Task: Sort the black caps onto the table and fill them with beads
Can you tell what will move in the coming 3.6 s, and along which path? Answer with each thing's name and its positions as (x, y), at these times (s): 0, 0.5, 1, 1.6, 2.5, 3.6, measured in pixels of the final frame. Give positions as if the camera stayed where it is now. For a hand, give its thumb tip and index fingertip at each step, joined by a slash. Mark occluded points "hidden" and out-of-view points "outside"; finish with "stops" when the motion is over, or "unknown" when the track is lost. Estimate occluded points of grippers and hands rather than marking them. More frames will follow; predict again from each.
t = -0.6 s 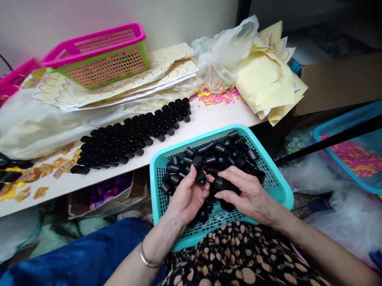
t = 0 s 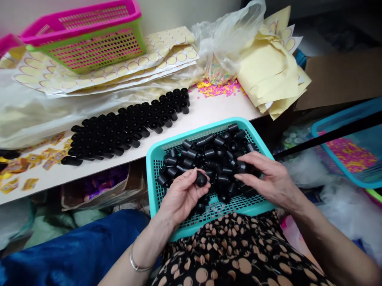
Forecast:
black plastic cap: (242, 167) (232, 174) (260, 171) (243, 179) hidden hidden
left hand: (200, 172)/(203, 173) (204, 177)/(205, 176) (217, 193)/(220, 192) (219, 195)/(223, 187) (215, 184)/(216, 166) (216, 181)/(218, 168)
right hand: (237, 175)/(234, 164) (232, 180)/(226, 169) (255, 178)/(255, 167) (242, 186)/(238, 175) (229, 163)/(237, 167) (211, 200)/(208, 157)

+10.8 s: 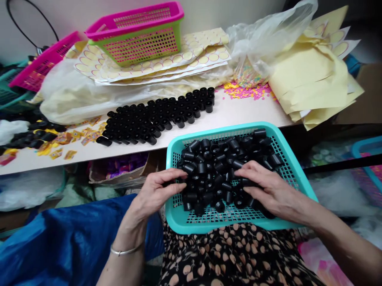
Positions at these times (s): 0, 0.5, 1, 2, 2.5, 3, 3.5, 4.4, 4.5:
black plastic cap: hidden hidden hidden hidden (223, 186) hidden hidden (199, 155) (202, 158)
black plastic cap: hidden hidden hidden hidden (251, 180) hidden hidden (239, 146) (242, 147)
right hand: (249, 188)/(235, 181) (221, 207)/(211, 204) (259, 195)/(246, 184) (241, 184)/(231, 174) (241, 197)/(242, 183) (259, 168)/(250, 156) (251, 215)/(221, 190) (236, 158)/(231, 150) (237, 160)/(235, 147)

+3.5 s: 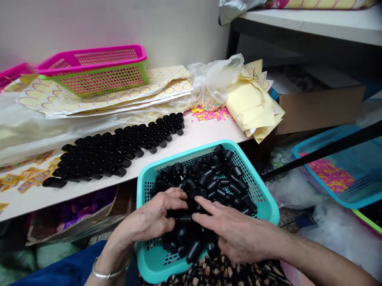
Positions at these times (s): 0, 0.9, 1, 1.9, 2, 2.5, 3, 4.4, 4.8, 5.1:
black plastic cap: hidden (169, 195) (174, 197) (189, 207) (187, 207) (186, 204) (187, 207) (44, 196) (51, 182) (51, 182)
black plastic cap: hidden (208, 171) (209, 176) (202, 194) (202, 194) (203, 195) (197, 201) (44, 196) (51, 182) (51, 182)
left hand: (169, 222)/(192, 210) (176, 187)/(180, 185) (183, 183)/(187, 182) (184, 170)/(199, 183) (184, 170)/(198, 181) (184, 168)/(196, 179) (181, 167)/(197, 177) (71, 184)/(61, 186) (192, 210)/(195, 198) (195, 203)/(195, 194)
right hand: (226, 238)/(197, 217) (208, 180)/(204, 172) (208, 183)/(205, 170) (204, 201)/(204, 184) (204, 202)/(204, 185) (205, 201)/(205, 184) (197, 209)/(197, 191) (211, 188)/(208, 185) (214, 205)/(213, 189) (209, 214)/(208, 196)

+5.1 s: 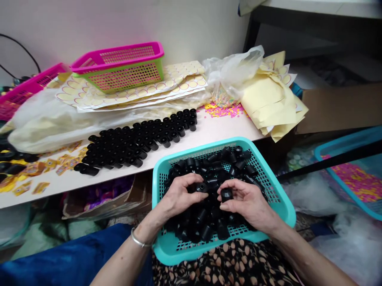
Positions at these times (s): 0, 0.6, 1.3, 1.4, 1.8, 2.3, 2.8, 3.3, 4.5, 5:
black plastic cap: (227, 194) (247, 192) (254, 194) (254, 194) (254, 194) (253, 193) (250, 186) (241, 185) (90, 178) hidden
black plastic cap: hidden hidden hidden hidden hidden hidden (223, 177) (225, 178) (90, 178) hidden
left hand: (207, 196)/(207, 188) (206, 177)/(207, 183) (203, 182)/(197, 183) (205, 178)/(199, 178) (210, 181)/(209, 178) (203, 169)/(206, 170) (224, 183)/(227, 175) (234, 190)/(234, 172) (99, 173)/(93, 174) (119, 167)/(114, 166)
right hand: (221, 208)/(221, 191) (248, 201)/(237, 189) (252, 202)/(244, 190) (251, 202)/(245, 191) (250, 202)/(244, 190) (249, 202)/(244, 191) (244, 193)/(242, 177) (237, 193)/(239, 178) (231, 197)/(229, 187) (224, 184)/(215, 176)

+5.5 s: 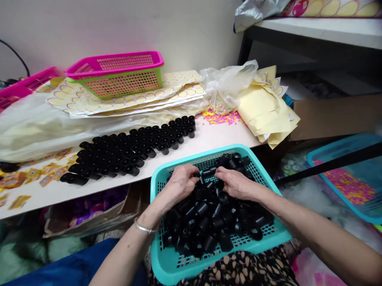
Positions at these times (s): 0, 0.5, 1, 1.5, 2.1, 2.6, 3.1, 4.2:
black plastic cap: hidden (236, 193) (244, 177) (241, 184) (223, 191) (98, 190) hidden hidden
black plastic cap: hidden hidden (218, 177) (221, 181) (217, 190) (98, 190) hidden hidden
black plastic cap: hidden hidden hidden hidden hidden hidden (225, 167) (243, 184)
left hand: (198, 178)/(201, 177) (208, 177)/(212, 177) (221, 179)/(220, 170) (224, 182)/(218, 175) (225, 191)/(228, 190) (102, 186)/(91, 187) unknown
right hand: (227, 186)/(215, 183) (238, 200)/(233, 193) (247, 184)/(246, 166) (238, 190)/(245, 178) (223, 201)/(222, 186) (213, 168)/(220, 170) (223, 170)/(222, 163) (238, 191)/(235, 179)

